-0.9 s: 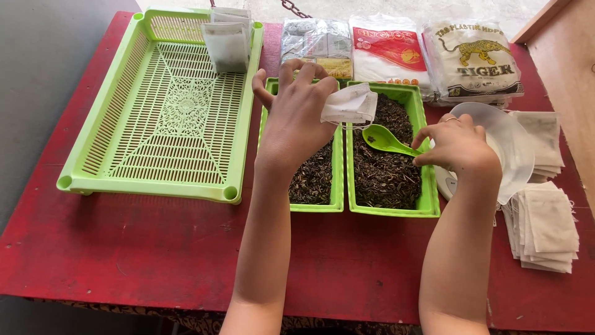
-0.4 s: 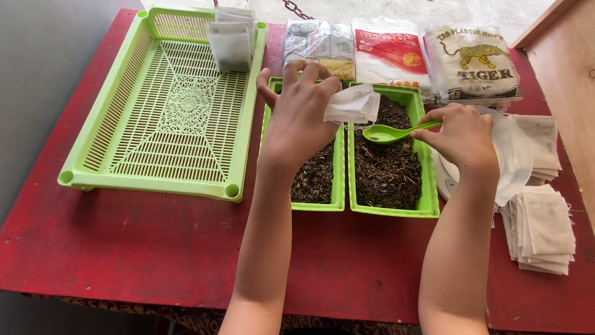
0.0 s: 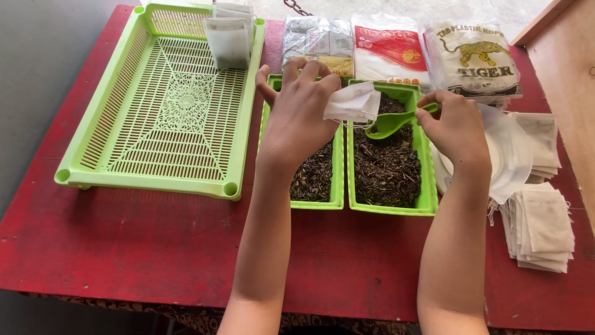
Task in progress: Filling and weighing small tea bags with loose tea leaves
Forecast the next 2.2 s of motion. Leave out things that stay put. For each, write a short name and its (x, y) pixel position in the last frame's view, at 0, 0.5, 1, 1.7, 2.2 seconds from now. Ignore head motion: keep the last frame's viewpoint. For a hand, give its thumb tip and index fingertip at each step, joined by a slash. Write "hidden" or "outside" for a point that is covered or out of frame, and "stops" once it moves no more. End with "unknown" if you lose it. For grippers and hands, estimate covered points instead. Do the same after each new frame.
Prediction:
white drawstring tea bag: (353, 102) (352, 108) (355, 110) (347, 131) (353, 127)
green plastic spoon: (395, 122) (399, 106) (391, 133) (418, 110) (418, 111)
left hand: (327, 122)/(339, 97) (327, 124)/(338, 101) (329, 126)/(339, 106) (316, 133)/(323, 132) (328, 131)/(333, 134)
right hand: (417, 111)/(415, 109) (413, 97)/(424, 88) (401, 116)/(406, 116) (468, 80)/(464, 85) (472, 78)/(466, 86)

